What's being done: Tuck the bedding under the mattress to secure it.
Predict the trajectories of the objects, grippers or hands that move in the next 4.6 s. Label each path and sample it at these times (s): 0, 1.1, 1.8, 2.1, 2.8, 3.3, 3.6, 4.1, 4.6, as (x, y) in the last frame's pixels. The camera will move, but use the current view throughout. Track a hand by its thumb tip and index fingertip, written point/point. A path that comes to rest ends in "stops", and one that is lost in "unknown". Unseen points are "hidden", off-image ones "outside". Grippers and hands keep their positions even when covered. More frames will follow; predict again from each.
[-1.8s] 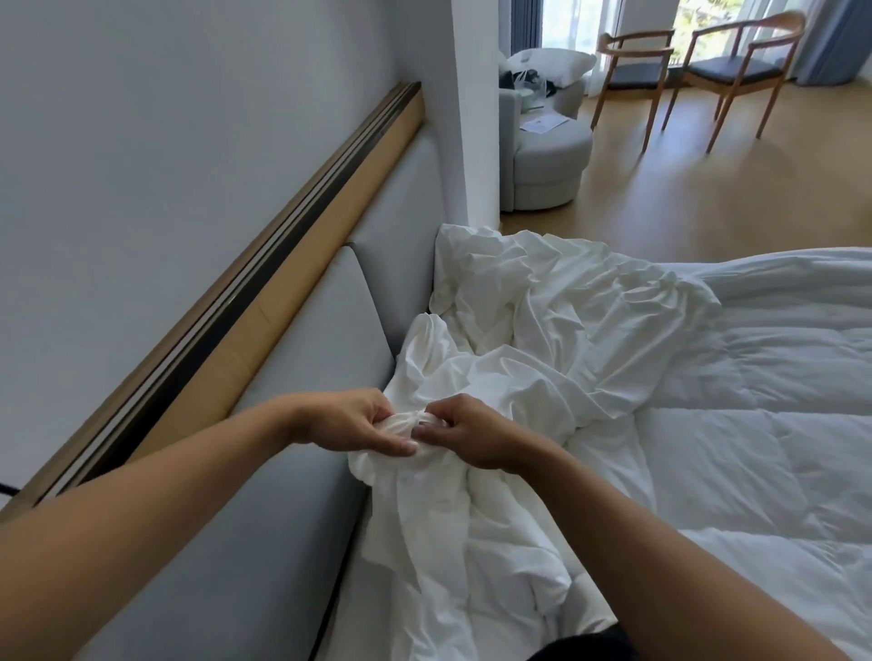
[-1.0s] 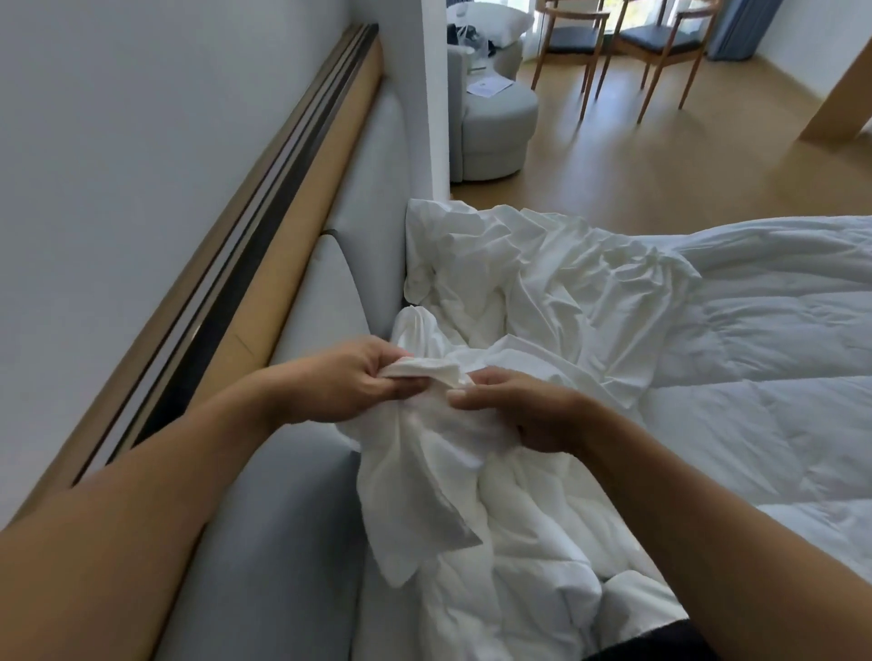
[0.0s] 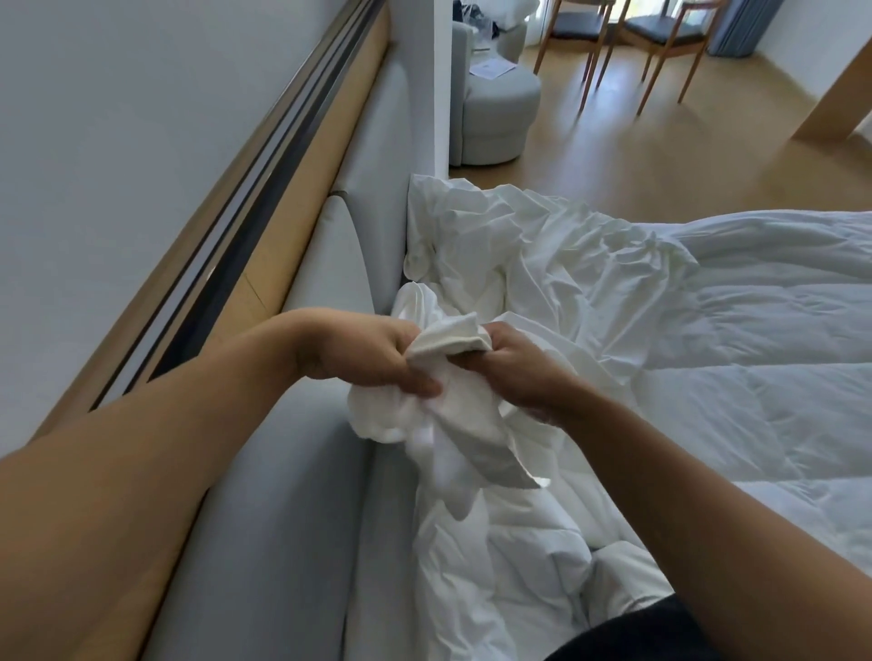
white bed sheet: (484, 341) (455, 337) (465, 322) (466, 329) (463, 328) (458, 330) (468, 322) stops
left hand: (439, 390)/(443, 387) (448, 350)/(457, 352) (451, 388)/(456, 373) (448, 331)/(456, 339) (452, 376)/(466, 367) (455, 320)/(463, 327) (460, 367)/(472, 366) (452, 308)/(457, 313) (426, 370)/(443, 349)
right hand: (445, 353)/(445, 371) (446, 345)/(424, 348) (458, 317)/(441, 314) (461, 387)/(445, 349) (470, 333)/(448, 332) (457, 372)/(438, 342) (493, 320)/(465, 319) (457, 320)/(447, 315) (464, 332)/(446, 324)

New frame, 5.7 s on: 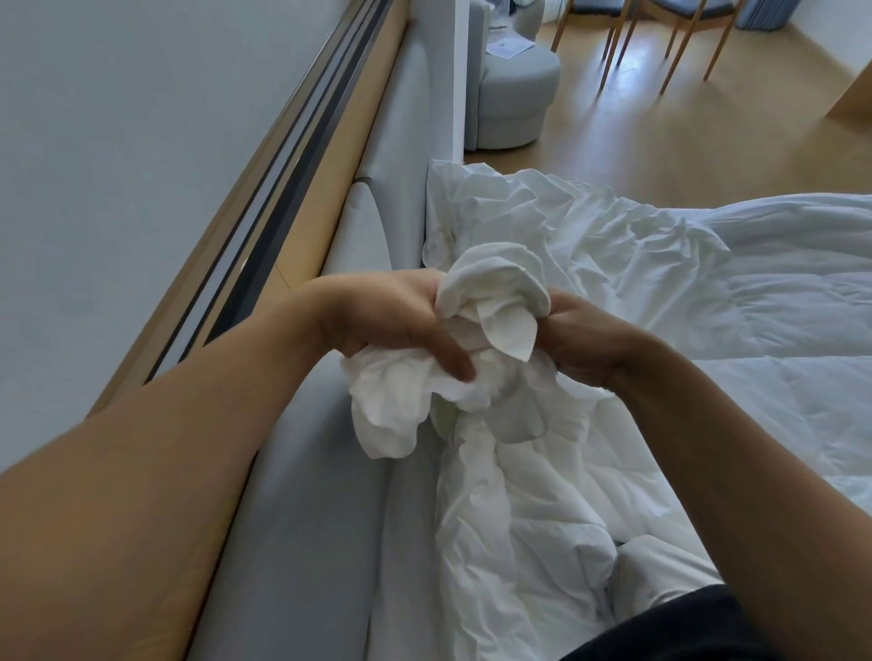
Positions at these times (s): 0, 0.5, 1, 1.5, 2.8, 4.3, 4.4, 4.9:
left hand: (469, 378)/(488, 346) (484, 303)/(499, 298) (486, 290)/(496, 279) (492, 344)/(505, 329) (483, 296)/(500, 291) (481, 307)/(498, 289) (482, 349)/(509, 316) (484, 306)/(501, 303)
right hand: (493, 329)/(476, 326) (493, 292)/(478, 287) (508, 321)/(478, 309) (504, 307)/(497, 311) (510, 364)/(476, 340) (484, 337)/(466, 310) (501, 317)/(487, 310) (504, 311)/(486, 296)

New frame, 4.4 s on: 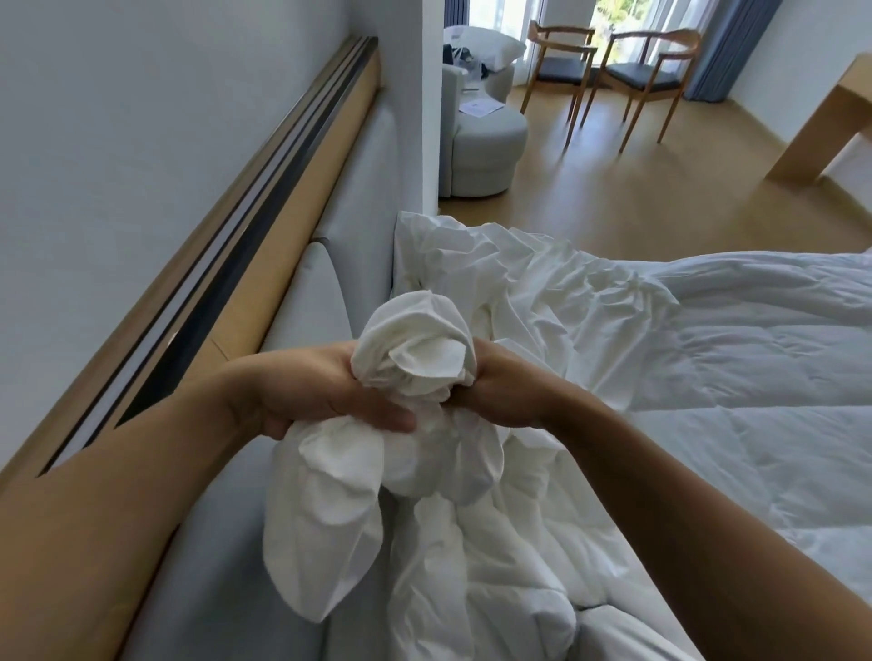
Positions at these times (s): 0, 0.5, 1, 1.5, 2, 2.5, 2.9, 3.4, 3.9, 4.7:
white bed sheet: (422, 388) (418, 391) (415, 402) (426, 405) (415, 399) (419, 398) (437, 392) (426, 410) (426, 404) (420, 383)
left hand: (407, 430)/(438, 393) (409, 387)/(429, 381) (395, 384)/(415, 379) (423, 478)/(437, 445) (403, 396)/(412, 379) (397, 439)/(421, 408) (432, 423)/(442, 374) (380, 489)/(421, 461) (388, 466)/(432, 446) (416, 413)/(434, 368)
right hand: (437, 388)/(425, 381) (436, 386)/(418, 371) (423, 430)/(406, 419) (422, 388)/(407, 382) (430, 448)/(403, 423) (450, 470)/(409, 436) (446, 351)/(428, 337) (440, 364)/(417, 352) (441, 358)/(424, 342) (420, 360)/(409, 342)

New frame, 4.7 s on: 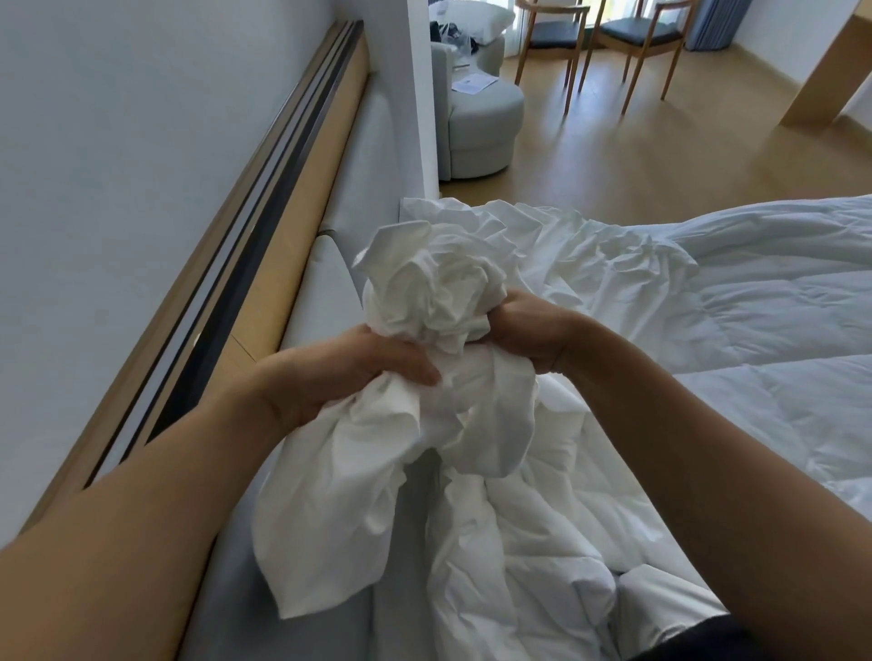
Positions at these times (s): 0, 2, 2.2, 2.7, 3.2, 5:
white bed sheet: (443, 361) (445, 331) (454, 363) (450, 337) (440, 344) (478, 306)
left hand: (442, 390)/(455, 345) (454, 318)/(455, 304) (448, 429)/(451, 368) (444, 334)/(448, 335) (427, 313)/(444, 301) (485, 361)/(483, 325)
right hand: (440, 338)/(428, 322) (465, 351)/(448, 337) (460, 346)/(449, 339) (458, 332)/(440, 317) (464, 346)/(443, 309) (472, 283)/(466, 268)

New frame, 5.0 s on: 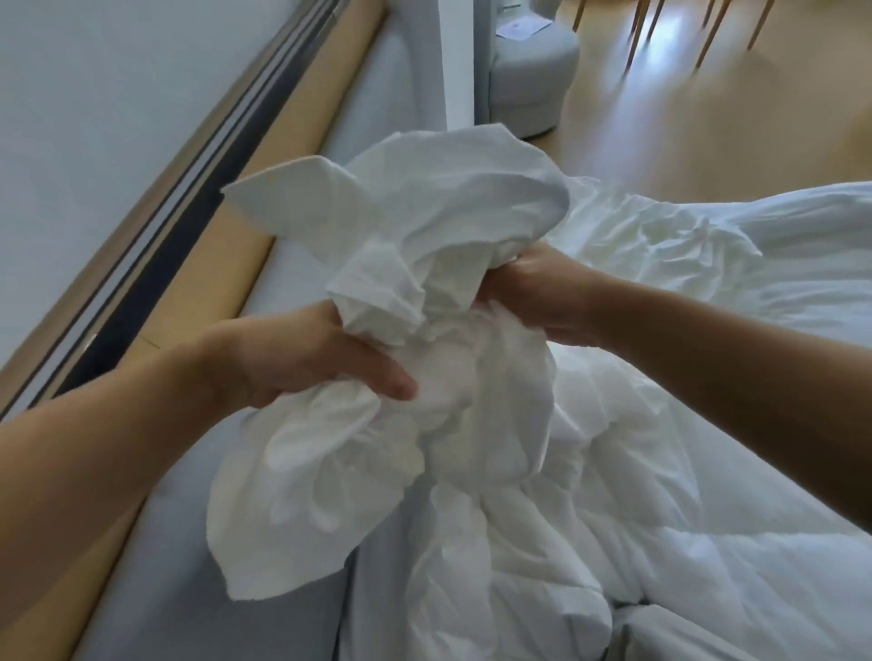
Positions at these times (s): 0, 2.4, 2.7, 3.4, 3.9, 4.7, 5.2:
white bed sheet: (436, 320) hidden (379, 209) (402, 188) (402, 203) (367, 220) (399, 241)

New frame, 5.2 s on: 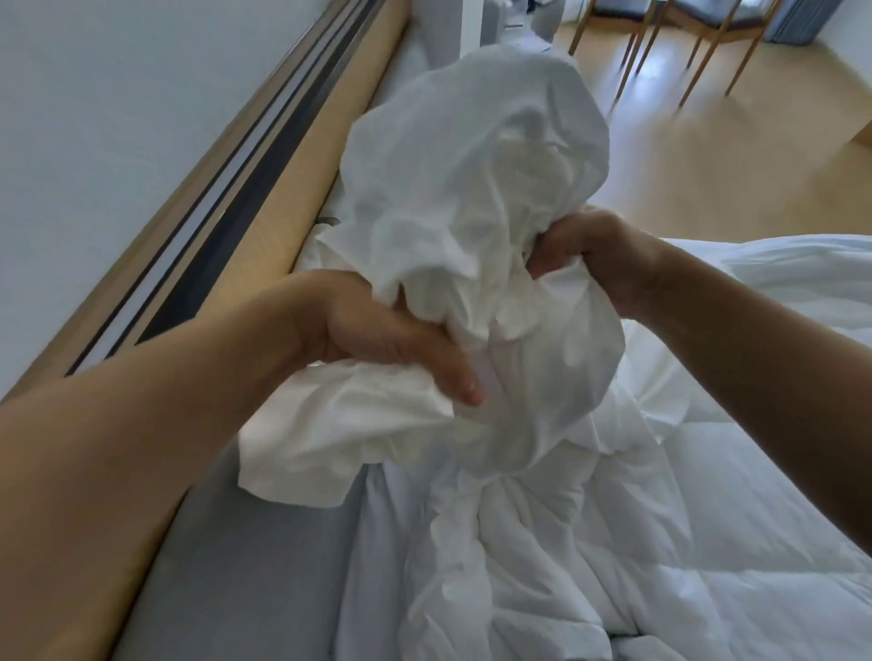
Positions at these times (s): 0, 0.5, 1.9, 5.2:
white bed sheet: (477, 293) (455, 261) (475, 299) (481, 308)
left hand: (501, 398)/(486, 320) (452, 240)/(491, 230) (482, 392)/(503, 366) (489, 360)/(535, 348)

